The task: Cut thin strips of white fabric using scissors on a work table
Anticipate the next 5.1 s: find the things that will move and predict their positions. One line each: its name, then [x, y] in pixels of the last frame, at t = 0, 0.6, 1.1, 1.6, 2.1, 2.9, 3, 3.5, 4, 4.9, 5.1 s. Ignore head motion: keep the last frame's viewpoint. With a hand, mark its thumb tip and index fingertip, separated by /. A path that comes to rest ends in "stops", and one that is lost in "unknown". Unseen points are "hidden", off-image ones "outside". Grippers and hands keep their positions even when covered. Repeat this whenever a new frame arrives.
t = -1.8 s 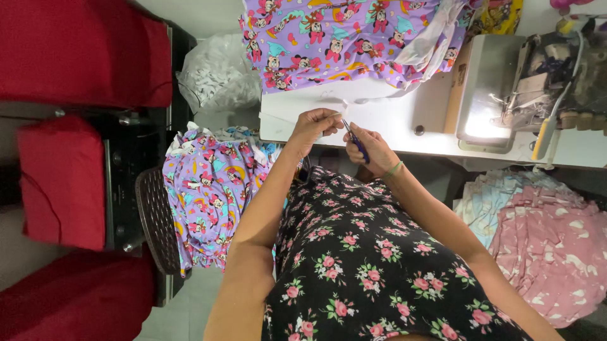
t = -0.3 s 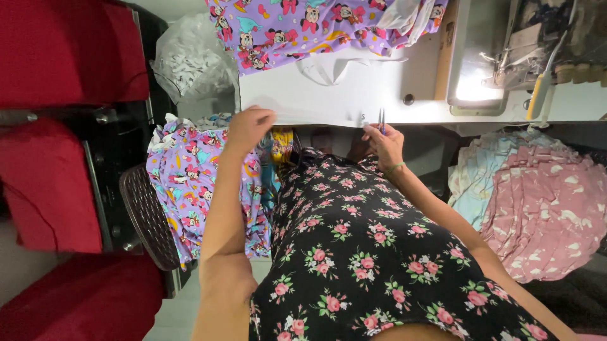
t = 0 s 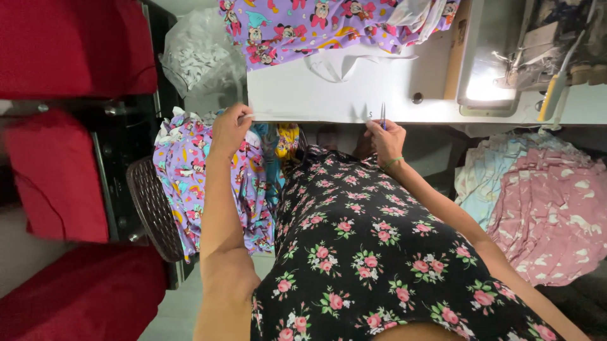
blue-handled thread snips: [383, 118] [382, 119] [413, 79] [352, 126] [349, 120] [407, 122] [406, 119] [382, 116] [385, 113] [337, 122] [332, 120]
long white fabric strip: [308, 117] [302, 122] [309, 78] [332, 94] [328, 92] [330, 117] [325, 118] [305, 116] [303, 118] [318, 101] [314, 102]
left hand: [252, 119]/[253, 114] [244, 123]/[244, 119] [305, 90]/[307, 85] [336, 98]/[334, 94] [334, 101]/[329, 96] [282, 119]/[283, 115] [265, 121]/[266, 118] [252, 116]/[249, 115] [244, 120]/[244, 120] [318, 102]/[315, 99] [316, 105]/[312, 101]
right hand: [368, 122]/[369, 124] [366, 124]/[367, 126] [415, 58]/[401, 63] [347, 108]/[338, 119] [342, 102]/[338, 116] [391, 118]/[392, 121] [388, 119]/[387, 126] [369, 121]/[370, 120] [369, 119]/[372, 119] [331, 106]/[325, 119] [323, 104]/[320, 117]

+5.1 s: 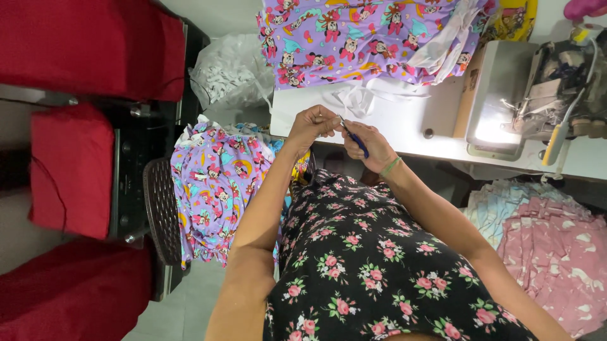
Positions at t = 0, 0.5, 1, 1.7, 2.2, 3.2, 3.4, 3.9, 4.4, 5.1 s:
blue-handled thread snips: [354, 137] [362, 127] [367, 147] [357, 136] [404, 142] [395, 140] [395, 139] [395, 136] [361, 139] [347, 127]
long white fabric strip: [339, 119] [344, 128] [339, 123] [339, 125] [346, 138] [326, 132] [323, 132] [321, 134] [332, 112] [334, 115]
left hand: [341, 122]/[337, 119] [345, 131]/[342, 128] [336, 119]/[333, 117] [337, 124]/[333, 121] [309, 133]/[312, 131] [279, 127]/[276, 126] [273, 125]/[271, 122] [267, 126]/[268, 125] [329, 109]/[329, 108] [335, 115]/[330, 112]
right hand: [347, 122]/[343, 134] [349, 130]/[349, 133] [357, 135]/[353, 144] [354, 123]/[347, 133] [389, 145]/[389, 145] [381, 142]/[383, 144] [380, 142]/[383, 143] [380, 142]/[383, 142] [354, 122]/[347, 131] [341, 114]/[339, 130]

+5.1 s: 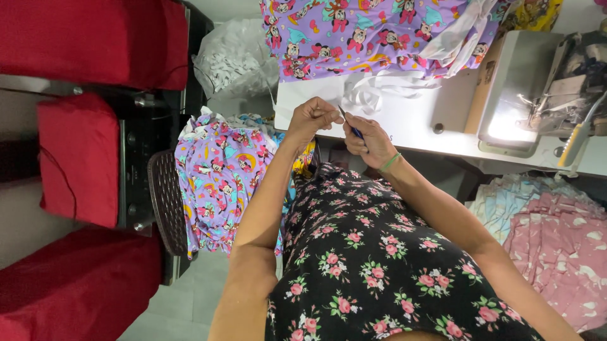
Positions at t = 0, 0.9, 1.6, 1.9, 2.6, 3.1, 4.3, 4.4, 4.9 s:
blue-handled thread snips: [353, 127] [406, 141] [435, 120] [394, 119] [351, 137] [364, 126] [403, 134] [404, 134] [429, 121]
long white fabric strip: [340, 114] [333, 134] [345, 114] [340, 106] [337, 118] [344, 133] [328, 132] [328, 132] [346, 117]
left hand: [341, 114]/[336, 110] [279, 130]/[277, 127] [282, 121]/[282, 119] [334, 107]/[335, 102] [338, 117]/[335, 113] [348, 131]/[347, 127] [272, 127]/[272, 124] [272, 129]/[272, 123] [286, 119]/[285, 118]
right hand: [347, 114]/[344, 130] [390, 143]/[393, 145] [419, 114]/[423, 119] [386, 110]/[382, 111] [343, 116]/[339, 132] [343, 133]/[349, 132] [389, 140]/[392, 141] [388, 140]/[392, 142] [411, 119]/[418, 123]

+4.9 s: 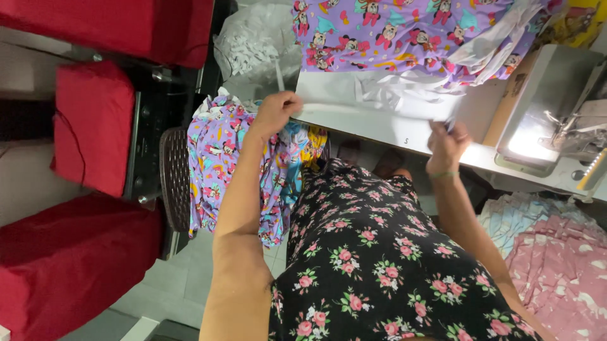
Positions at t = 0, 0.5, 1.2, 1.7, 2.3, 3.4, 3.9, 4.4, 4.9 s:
blue-handled thread snips: [449, 127] [390, 133] [383, 134] [395, 127] [423, 139] [402, 122] [374, 124] [385, 118] [423, 141]
long white fabric strip: [365, 113] [378, 101] [369, 109] [372, 134] [353, 130] [360, 90] [362, 103] [364, 122] [350, 129]
left hand: [304, 108]/[303, 107] [376, 105]/[375, 103] [371, 114]/[365, 106] [373, 129]/[370, 123] [300, 117]/[298, 113] [357, 93]/[357, 88] [364, 103]/[360, 99] [367, 118]/[364, 112] [295, 119]/[293, 114]
right hand: [431, 122]/[437, 128] [391, 117]/[377, 131] [378, 117]/[372, 132] [375, 135]/[382, 133] [407, 141]/[410, 142] [404, 108]/[389, 112] [372, 108]/[364, 125] [367, 124]/[373, 123] [406, 145]/[409, 147]

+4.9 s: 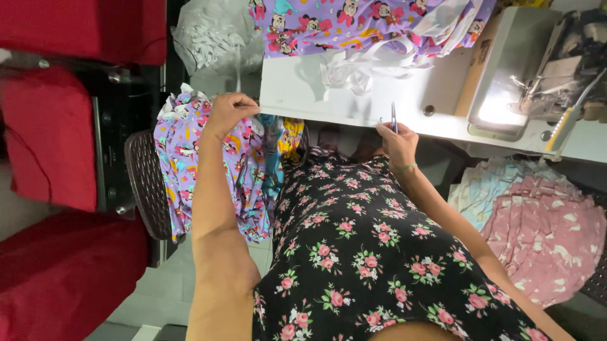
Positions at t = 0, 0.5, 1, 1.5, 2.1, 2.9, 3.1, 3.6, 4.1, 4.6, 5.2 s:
blue-handled thread snips: [394, 120] [390, 119] [432, 73] [339, 111] [335, 109] [337, 107] [347, 102] [492, 132] [393, 119] [390, 118] [447, 76]
long white fabric strip: [319, 117] [312, 115] [311, 76] [324, 91] [323, 93] [322, 98] [322, 102] [361, 127] [318, 111] [314, 113] [344, 71]
left hand: [261, 112]/[258, 106] [255, 107]/[254, 101] [305, 84]/[303, 76] [328, 95]/[322, 87] [324, 95]/[316, 88] [321, 99]/[313, 91] [321, 101]/[314, 93] [265, 128]/[262, 122] [255, 100]/[254, 98] [255, 103]/[254, 100] [275, 89]/[274, 83]
right hand: [378, 127]/[381, 128] [374, 126]/[379, 127] [423, 57]/[426, 64] [339, 98]/[330, 116] [334, 96]/[328, 117] [337, 99]/[326, 108] [325, 109]/[330, 101] [484, 135]/[482, 137] [380, 124]/[383, 125] [377, 124]/[381, 126] [436, 65]/[443, 90]

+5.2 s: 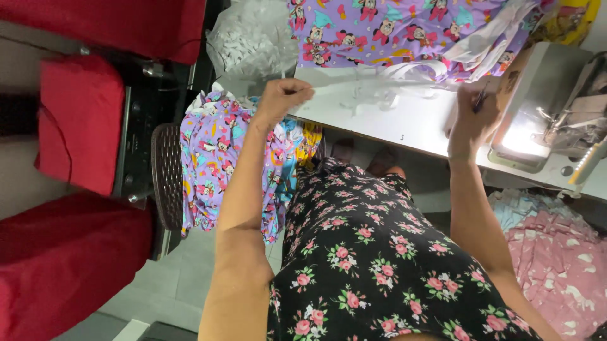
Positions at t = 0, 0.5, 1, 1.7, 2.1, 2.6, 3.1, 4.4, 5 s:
blue-handled thread snips: [479, 99] [369, 129] [363, 124] [365, 131] [360, 127] [336, 126] [336, 125] [401, 136] [419, 133]
long white fabric strip: [379, 85] [353, 103] [350, 106] [348, 107] [349, 108] [283, 92] [297, 116] [378, 138] [351, 125]
bunch of cut white strips: [398, 82] [398, 82] [398, 82] [398, 82] [398, 81] [397, 79] [383, 67] [413, 27] [413, 27]
left hand: [313, 94]/[311, 90] [352, 107]/[351, 103] [350, 110]/[346, 105] [347, 109]/[343, 103] [350, 116]/[350, 104] [325, 117]/[322, 118] [320, 117]/[321, 113] [380, 143]/[381, 131] [298, 116]/[292, 114]
right hand: [468, 89]/[473, 112] [368, 115]/[358, 132] [360, 113]/[357, 131] [360, 117]/[352, 133] [358, 114]/[352, 132] [379, 107]/[368, 68] [407, 70]/[398, 50] [377, 141]/[379, 138] [407, 141]/[406, 142]

